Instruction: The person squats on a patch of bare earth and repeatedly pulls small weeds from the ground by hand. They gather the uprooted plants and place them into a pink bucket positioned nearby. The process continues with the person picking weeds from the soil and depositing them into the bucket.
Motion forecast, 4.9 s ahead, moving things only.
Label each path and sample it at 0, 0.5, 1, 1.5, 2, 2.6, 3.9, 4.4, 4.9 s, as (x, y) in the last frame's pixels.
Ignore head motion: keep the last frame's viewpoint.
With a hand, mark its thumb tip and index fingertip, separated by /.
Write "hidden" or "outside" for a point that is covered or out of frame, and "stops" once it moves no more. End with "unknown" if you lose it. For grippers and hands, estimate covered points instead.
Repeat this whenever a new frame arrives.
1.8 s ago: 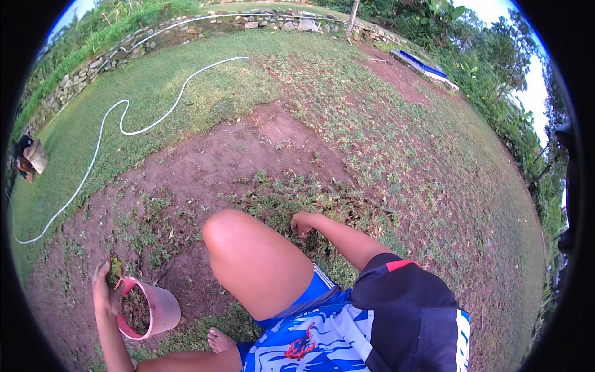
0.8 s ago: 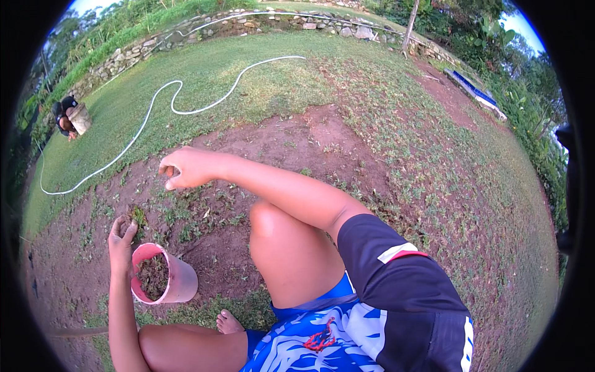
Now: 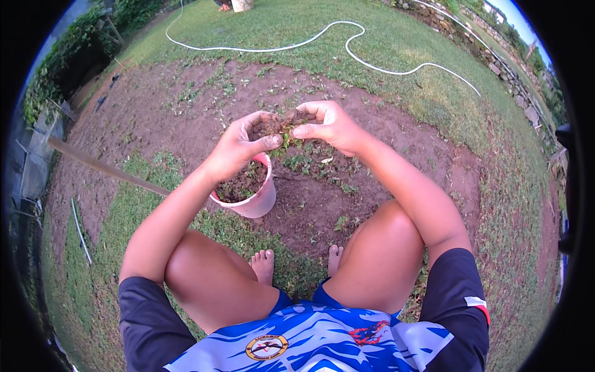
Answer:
weed clump with soil: (283, 128) (274, 129) (221, 131) (249, 129) (256, 126) (252, 139) (242, 129) (252, 130) (258, 131)
left hand: (279, 140)/(280, 122) (265, 121)/(270, 109) (213, 117)/(227, 107) (253, 129)/(252, 101) (251, 122)/(257, 117) (245, 124)/(258, 121) (246, 135)/(245, 129) (257, 141)/(253, 133) (257, 146)/(252, 133)
right hand: (293, 131)/(286, 118) (301, 128)/(293, 115) (240, 129)/(241, 110) (250, 148)/(250, 119) (260, 135)/(259, 120) (253, 133)/(255, 123) (245, 139)/(246, 130) (254, 139)/(255, 125) (261, 141)/(258, 125)

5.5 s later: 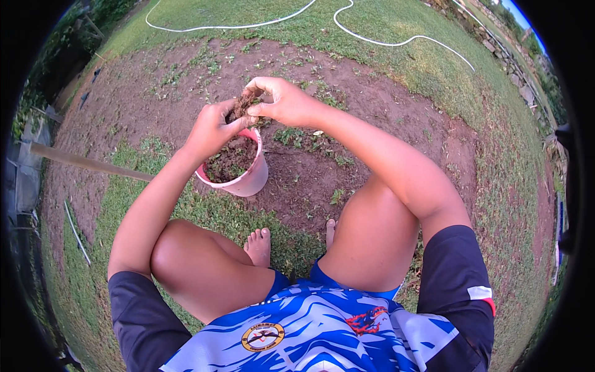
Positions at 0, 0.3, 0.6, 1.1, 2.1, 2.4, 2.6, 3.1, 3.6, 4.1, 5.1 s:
weed clump with soil: (245, 104) (272, 93) hidden hidden hidden hidden hidden hidden hidden hidden hidden
bunch of leafy green weeds: hidden hidden (294, 107) (294, 107) (266, 76) (243, 83) (255, 92) (261, 106) (242, 136) (255, 122) (268, 132)
left hand: (252, 123)/(242, 114) (225, 97)/(225, 110) (224, 137)/(217, 146) (228, 163)/(225, 157) (227, 156)/(223, 158) (231, 77)/(243, 80) (252, 79)/(258, 79) (260, 117)/(257, 96) (249, 109)/(264, 116) (258, 96)/(259, 88) (264, 141)/(266, 114)
right hand: (249, 113)/(245, 96) (272, 94)/(267, 82) (380, 186)/(372, 185) (318, 126)/(318, 120) (271, 68)/(270, 63) (240, 67)/(242, 60) (251, 72)/(257, 66) (269, 109)/(265, 99) (278, 92)/(272, 72) (268, 106)/(266, 91) (436, 223)/(444, 220)

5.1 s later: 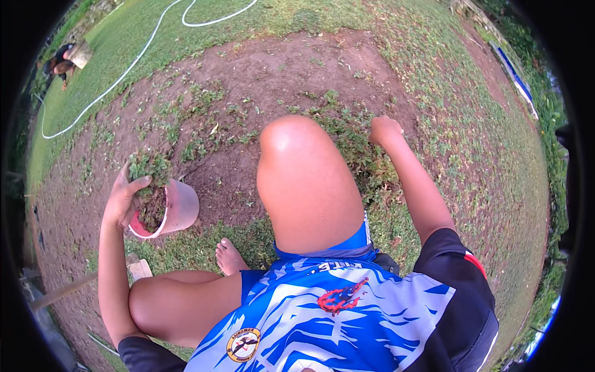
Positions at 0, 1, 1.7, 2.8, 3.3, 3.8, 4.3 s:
bunch of leafy green weeds: (149, 170) (133, 164) (116, 172) (111, 167) (118, 160) (121, 163) (121, 166)
left hand: (148, 180)/(143, 156) (140, 177)/(127, 157) (129, 173)/(127, 154) (121, 169)/(120, 150) (129, 166)/(122, 151) (129, 168)/(118, 150) (135, 172)/(128, 158)
right hand: (366, 133)/(373, 125) (139, 163)/(132, 149) (138, 147)/(130, 139) (127, 164)/(114, 149) (143, 150)/(131, 142) (140, 156)/(130, 156) (143, 161)/(137, 155)

